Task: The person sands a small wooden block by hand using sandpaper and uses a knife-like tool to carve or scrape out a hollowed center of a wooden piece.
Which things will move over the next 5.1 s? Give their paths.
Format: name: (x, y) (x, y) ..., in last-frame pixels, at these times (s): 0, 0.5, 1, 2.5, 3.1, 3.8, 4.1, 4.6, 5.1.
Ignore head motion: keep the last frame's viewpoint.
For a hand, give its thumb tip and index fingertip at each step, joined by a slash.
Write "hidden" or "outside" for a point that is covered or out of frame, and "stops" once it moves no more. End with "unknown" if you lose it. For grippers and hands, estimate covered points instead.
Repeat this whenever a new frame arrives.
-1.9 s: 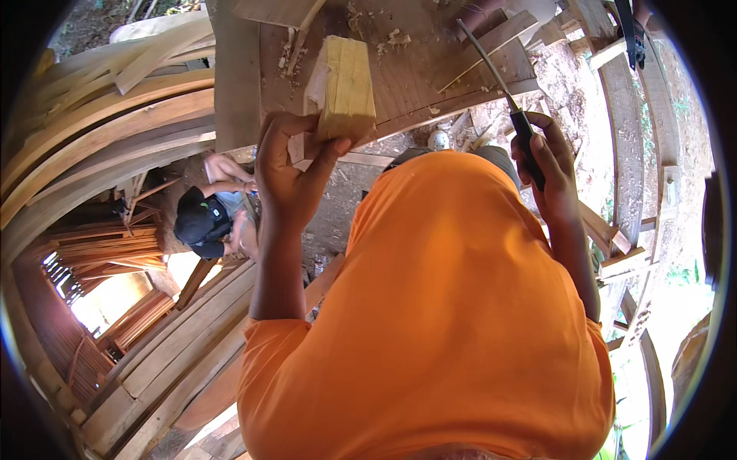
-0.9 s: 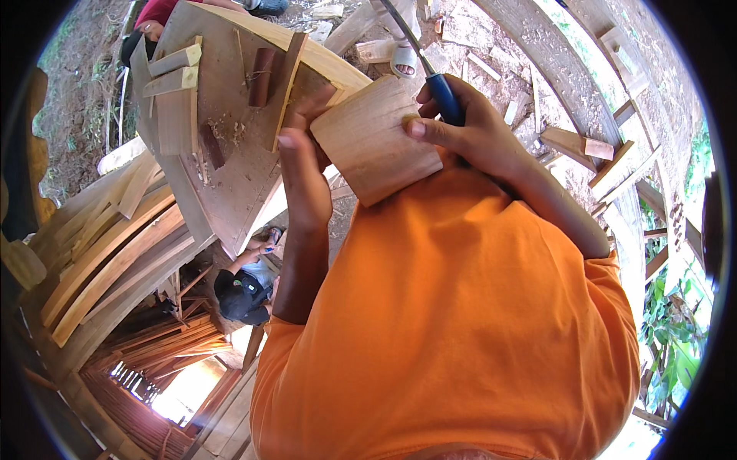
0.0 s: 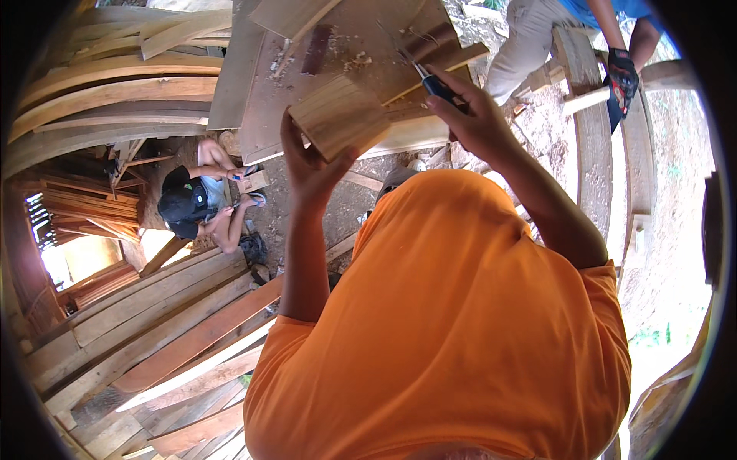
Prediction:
small wooden block with a curved face: (339, 115) (305, 116) (295, 114) (283, 102) (303, 94) (320, 83) (312, 99) stops
blue-handled knife-like tool: (421, 71) (356, 63) (347, 42) stops
maroon sandpaper piece with pale backing: (317, 48) (317, 48) (324, 60) (308, 105) (376, 53) (339, 55) (322, 71) (326, 68) (328, 77)
left hand: (357, 152)/(295, 105) (322, 153)/(276, 100) (315, 152)/(272, 97) (329, 128)/(272, 99) (352, 129)/(277, 89) (339, 94)/(286, 83) (319, 71)/(300, 62) (322, 66)/(287, 57) (334, 90)/(315, 80)
right hand: (430, 102)/(428, 75) (381, 112)/(379, 85) (335, 49)/(316, 38) (303, 110)/(302, 106) (359, 31)/(368, 36) (313, 42)/(323, 43) (293, 52)/(306, 58) (331, 58)/(323, 63) (350, 86)/(344, 77)

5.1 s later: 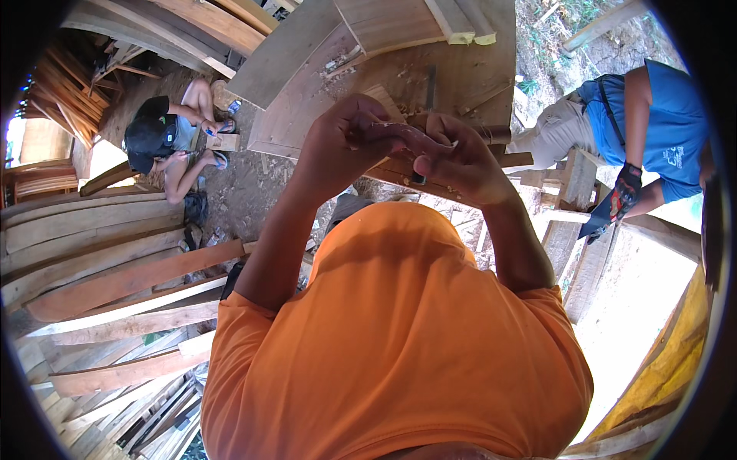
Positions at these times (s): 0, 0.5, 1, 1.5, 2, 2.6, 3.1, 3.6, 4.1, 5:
small wooden block with a curved face: (382, 107) (376, 115) (370, 123) (365, 128) (366, 117) (378, 111) (385, 113) (374, 118) (380, 111) (379, 108)
maroon sandpaper piece with pale backing: (403, 136) (402, 152) (411, 104) (380, 122) (382, 91) (378, 129) (372, 131) (378, 131) (384, 131) (401, 97)
left hand: (392, 141)/(381, 122) (395, 127)/(390, 101) (358, 127)/(352, 69) (361, 159)/(388, 88) (367, 141)/(380, 69) (371, 142)/(380, 70) (368, 145)/(388, 85) (374, 142)/(397, 87) (373, 140)/(397, 100) (375, 143)/(380, 81)
right hand: (422, 163)/(419, 147) (416, 152)/(397, 116) (401, 143)/(411, 96) (364, 147)/(380, 118) (372, 112)/(390, 86) (359, 145)/(383, 123) (348, 159)/(376, 131) (389, 128)/(415, 103) (361, 152)/(389, 129) (381, 113)/(405, 88)

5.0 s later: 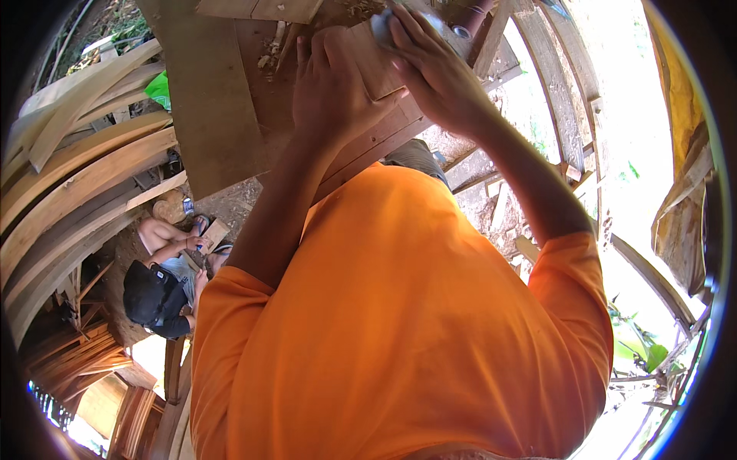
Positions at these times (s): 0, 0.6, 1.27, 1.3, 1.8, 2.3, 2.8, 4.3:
small wooden block with a curved face: (371, 60) (374, 50) (361, 48) (358, 57) (369, 46) (371, 54) (378, 40) (364, 37)
maroon sandpaper piece with pale backing: (397, 30) (396, 76) (382, 68) (369, 45) (393, 54) (374, 1) (388, 67) (397, 14)
left hand: (396, 93)/(350, 33) (382, 65)/(345, 25) (372, 62)/(341, 22) (371, 61)/(340, 21) (383, 69)/(340, 32) (387, 76)/(342, 28) (383, 74)/(339, 29) (379, 72)/(331, 27)
right hand: (396, 60)/(388, 20) (393, 113)/(383, 70) (378, 80)/(366, 41) (371, 67)/(358, 28) (392, 94)/(381, 54) (377, 48)/(373, 6) (386, 105)/(372, 63) (401, 41)/(390, 13)

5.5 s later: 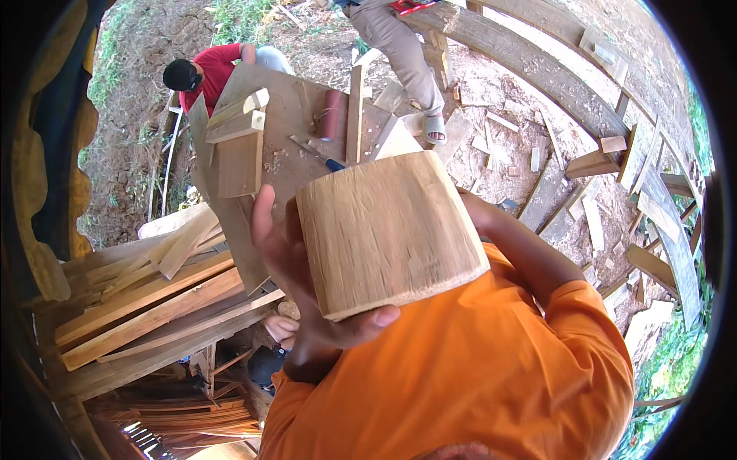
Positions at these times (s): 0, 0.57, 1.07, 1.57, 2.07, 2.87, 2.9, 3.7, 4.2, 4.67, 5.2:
small wooden block with a curved face: (389, 233) (425, 198) (416, 161) (303, 213) (297, 227) (291, 222) (291, 222) (301, 221) (296, 219) (295, 224) (290, 223)
maroon sandpaper piece with pale backing: hidden (486, 190) (504, 176) (501, 176) (394, 138) (277, 210) (278, 207) (273, 200) (273, 194) (279, 206) (285, 219)
left hand: (391, 300)/(254, 191) (432, 244)/(310, 155) (393, 181)/(348, 125) (285, 217)/(261, 207) (275, 242)/(266, 231) (330, 240)/(316, 223) (329, 239)/(316, 223) (337, 252)/(317, 230) (325, 251)/(312, 229) stops
right hand: (420, 188)/(403, 190) (505, 176)/(488, 179) (523, 163)/(511, 163) (516, 162)/(504, 158) (405, 132)/(398, 123) (288, 223)/(279, 212) (285, 215)/(278, 205) (287, 214)/(278, 204) (292, 216)/(283, 206) (290, 212)/(285, 200) (291, 223)/(287, 208)

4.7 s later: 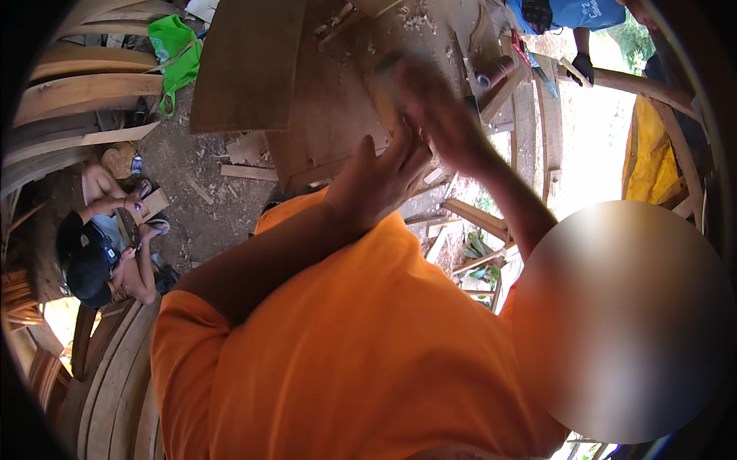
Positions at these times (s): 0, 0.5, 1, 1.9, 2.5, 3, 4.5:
small wooden block with a curved face: (386, 99) (379, 90) (385, 102) (404, 98) (443, 72) (447, 90) hidden
maroon sandpaper piece with pale backing: (401, 67) (398, 89) (390, 64) (490, 214) (494, 219) (510, 186) (484, 56)
left hand: (404, 167)/(420, 133) (400, 165)/(415, 134) (399, 163)/(416, 133) (364, 90)/(436, 54) (432, 93)/(474, 13) (438, 120)/(458, 45) (463, 101)/(460, 66)
right hand: (427, 96)/(409, 67) (421, 109)/(407, 80) (411, 95)/(404, 60) (516, 216)/(505, 203) (513, 221)/(506, 210) (527, 189)/(514, 179) (474, 81)/(466, 50)

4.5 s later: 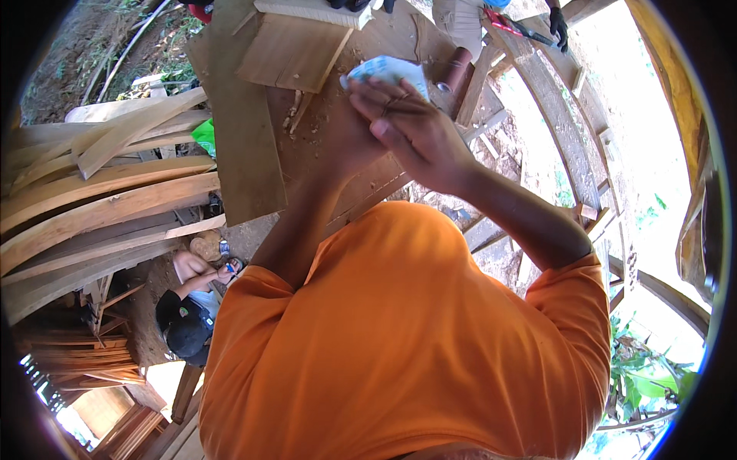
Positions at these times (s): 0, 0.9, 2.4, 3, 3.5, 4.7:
small wooden block with a curved face: hidden hidden (388, 104) (385, 128) (401, 117) (404, 110)
maroon sandpaper piece with pale backing: (387, 78) (378, 73) (474, 79) (404, 90) (440, 76) (438, 82)
left hand: (412, 122)/(398, 91) (402, 112)/(397, 89) (396, 130)/(391, 93) (409, 141)/(403, 110) (405, 138)/(409, 95) (415, 133)/(410, 91)
right hand: (389, 106)/(372, 83) (388, 98)/(377, 83) (500, 76)/(473, 73) (409, 140)/(418, 88) (429, 105)/(424, 82) (431, 98)/(433, 84)

